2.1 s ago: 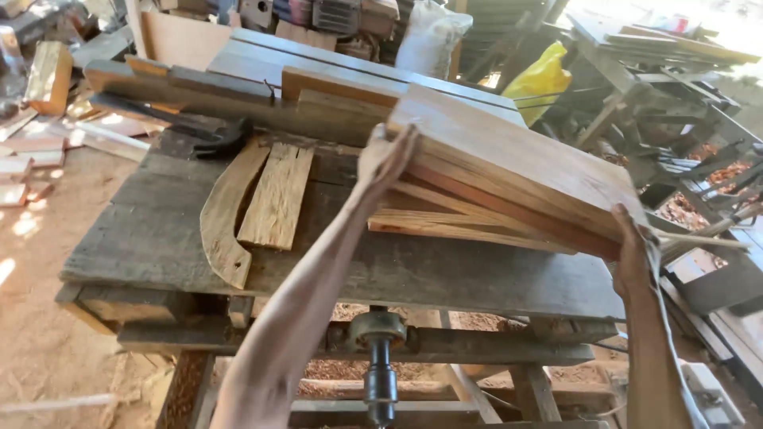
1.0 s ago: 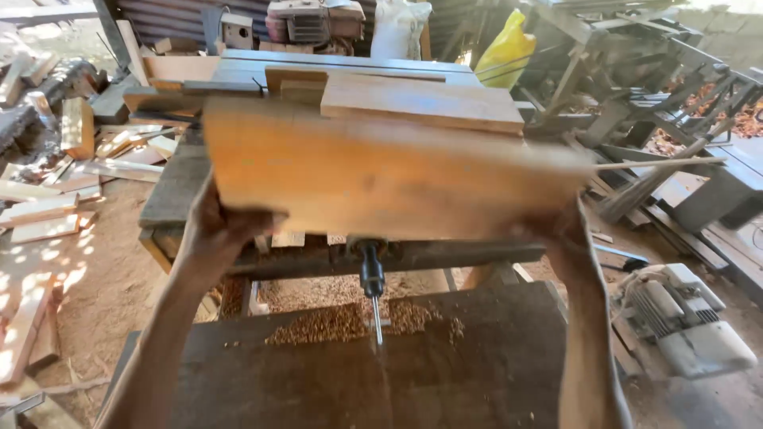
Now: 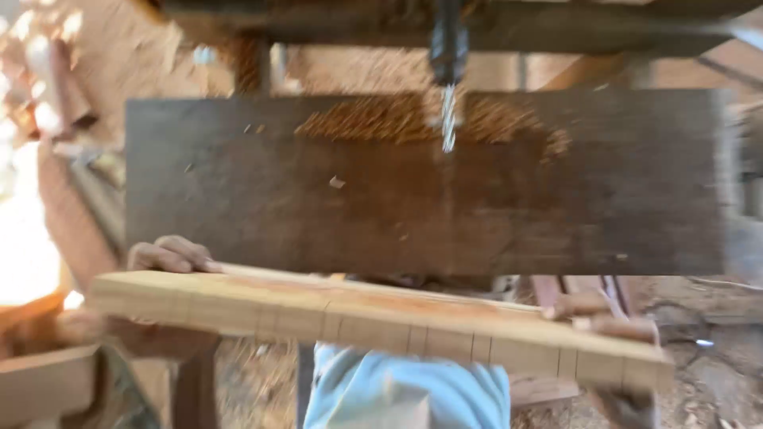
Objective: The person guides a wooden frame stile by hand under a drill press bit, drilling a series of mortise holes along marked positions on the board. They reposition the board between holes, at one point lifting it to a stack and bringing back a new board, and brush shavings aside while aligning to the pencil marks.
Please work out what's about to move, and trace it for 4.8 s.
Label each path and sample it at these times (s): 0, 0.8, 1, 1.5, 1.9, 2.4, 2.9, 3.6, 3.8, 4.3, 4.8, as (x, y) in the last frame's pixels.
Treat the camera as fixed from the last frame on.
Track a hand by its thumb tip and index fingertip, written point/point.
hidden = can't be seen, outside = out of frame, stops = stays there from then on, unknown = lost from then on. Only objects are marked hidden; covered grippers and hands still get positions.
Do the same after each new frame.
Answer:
wooden board with a dark knot and pencil marks: (381, 319) (397, 250) (395, 241) (435, 212) (510, 210) (509, 194) (516, 193) (515, 184) stops
left hand: (112, 289)/(179, 249) (255, 217)/(236, 197) (258, 226)/(226, 201) (355, 274)/(322, 176) (385, 241)/(393, 188) (407, 233)/(407, 187) (410, 227)/(415, 186) (403, 228)/(416, 184) (412, 226)/(416, 182) (415, 227)/(418, 182) (419, 220)/(419, 175)
right hand: (573, 358)/(582, 331) (552, 249)/(598, 208) (536, 231)/(579, 190) (500, 246)/(549, 177) (553, 238)/(558, 198) (532, 225)/(537, 192) (539, 229)/(547, 194) (528, 206)/(539, 179) (524, 216)/(537, 178) (542, 223)/(539, 176) (541, 225)/(538, 171)

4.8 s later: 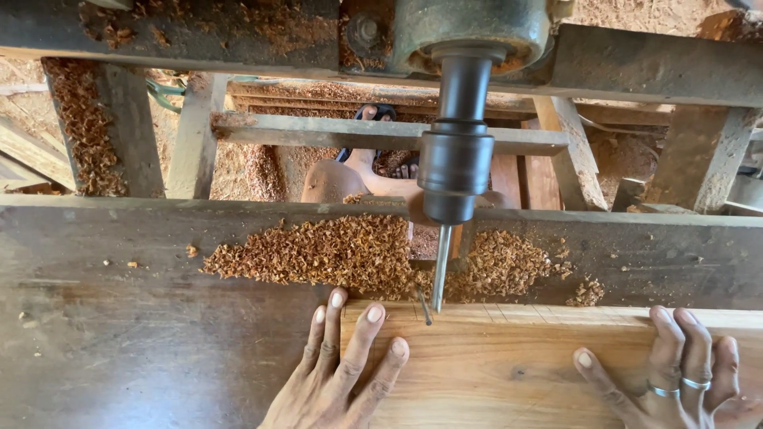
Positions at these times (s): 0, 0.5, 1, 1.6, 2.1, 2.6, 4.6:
wooden board with a dark knot and pencil marks: (551, 373) (564, 370) (549, 387) (539, 385) (536, 379) (541, 369) (496, 359)
left hand: (400, 412)/(402, 342) (404, 398)/(409, 333) (396, 418)/(395, 354) (379, 414)/(393, 358) (386, 419)/(392, 352) (387, 407)/(395, 335) (370, 405)/(386, 361)
right hand: (571, 423)/(578, 345) (574, 426)/(590, 343) outside/(572, 365) (571, 401)/(565, 359) (558, 414)/(561, 354) (562, 389)/(559, 349) (546, 363)/(555, 333)

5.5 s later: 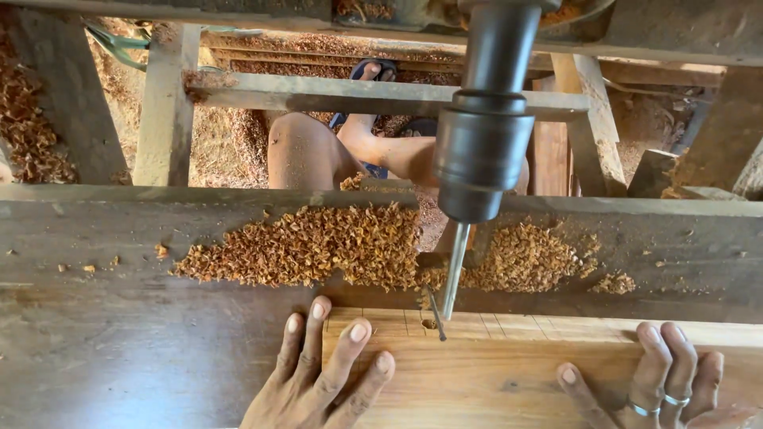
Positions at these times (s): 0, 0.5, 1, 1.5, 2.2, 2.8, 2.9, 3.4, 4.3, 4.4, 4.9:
wooden board with a dark knot and pencil marks: (542, 384) (541, 374) (539, 369) stops
left hand: (375, 409)/(386, 352) (378, 406)/(384, 343) (375, 403)/(384, 342) (377, 404)/(383, 339) (375, 399)/(383, 337) (374, 398)/(385, 339) (375, 401)/(386, 338) (377, 400)/(386, 338) (375, 393)/(387, 335) stops
right hand: (560, 384)/(563, 355) (558, 380)/(560, 345) (562, 385)/(566, 341) (555, 375)/(556, 340) (554, 373)/(555, 342) (552, 384)/(559, 343) (559, 377)/(558, 345) (562, 369)/(564, 337) (558, 383)/(567, 339) (558, 382)/(568, 337) (569, 365)/(571, 334)

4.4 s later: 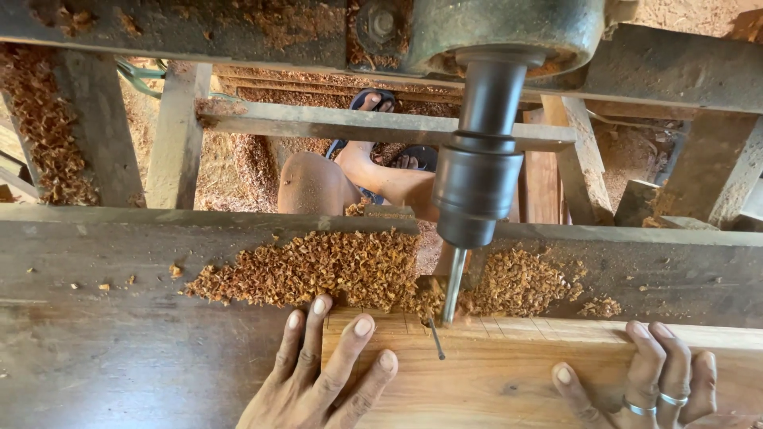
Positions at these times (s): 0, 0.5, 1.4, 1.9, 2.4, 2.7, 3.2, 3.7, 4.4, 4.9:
wooden board with a dark knot and pencil marks: (541, 386) (540, 387) (533, 401) (537, 399) stops
left hand: (375, 409)/(390, 353) (378, 410)/(389, 349) outside/(383, 368) (374, 427)/(385, 367) outside/(389, 364) (379, 427)/(388, 364) (381, 428)/(389, 363) (377, 421)/(389, 362) (382, 427)/(389, 362) (380, 421)/(388, 361)
right hand: (555, 403)/(564, 357) (566, 385)/(567, 354) (552, 395)/(549, 373) (554, 401)/(555, 371) (554, 403)/(554, 370) (556, 398)/(558, 368) (552, 405)/(558, 368) (554, 399)/(558, 367) (555, 392)/(559, 364) (555, 396)/(559, 361)

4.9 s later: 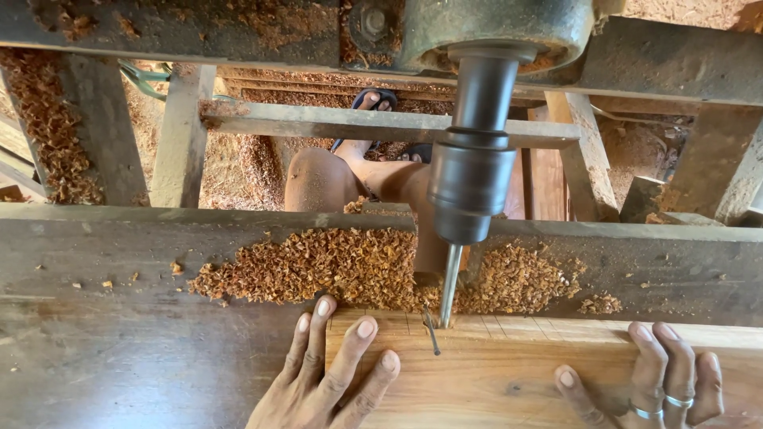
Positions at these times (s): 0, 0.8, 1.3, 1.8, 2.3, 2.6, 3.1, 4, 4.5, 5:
right hand: (561, 391)/(564, 354) (552, 379)/(609, 344) (552, 384)/(594, 347) (561, 388)/(566, 357) (564, 385)/(610, 339) (563, 384)/(571, 355) (566, 378)/(571, 352) (565, 398)/(562, 359) (552, 372)/(626, 338) (561, 379)/(565, 356)

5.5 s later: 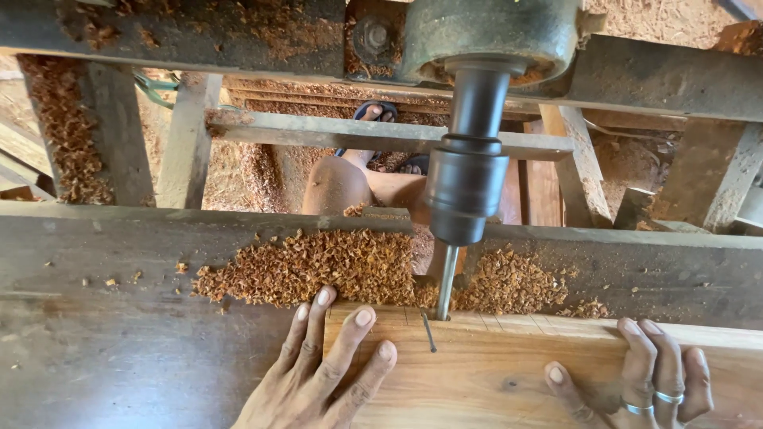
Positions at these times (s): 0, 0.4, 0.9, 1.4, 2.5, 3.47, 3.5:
wooden board with a dark knot and pencil marks: (538, 383) (535, 397) (536, 391) (540, 390) (543, 386) (577, 426) outside
left hand: (377, 410)/(389, 344) (353, 395)/(381, 355) (359, 394)/(383, 350) (382, 418)/(393, 356) (389, 416)/(395, 349) (393, 424)/(381, 360) outside/(381, 362)
right hand: (557, 382)/(554, 351) (554, 392)/(545, 361) (547, 395)/(546, 359) (545, 377)/(617, 340) (556, 385)/(559, 352) outside/(568, 401) outside/(569, 407)

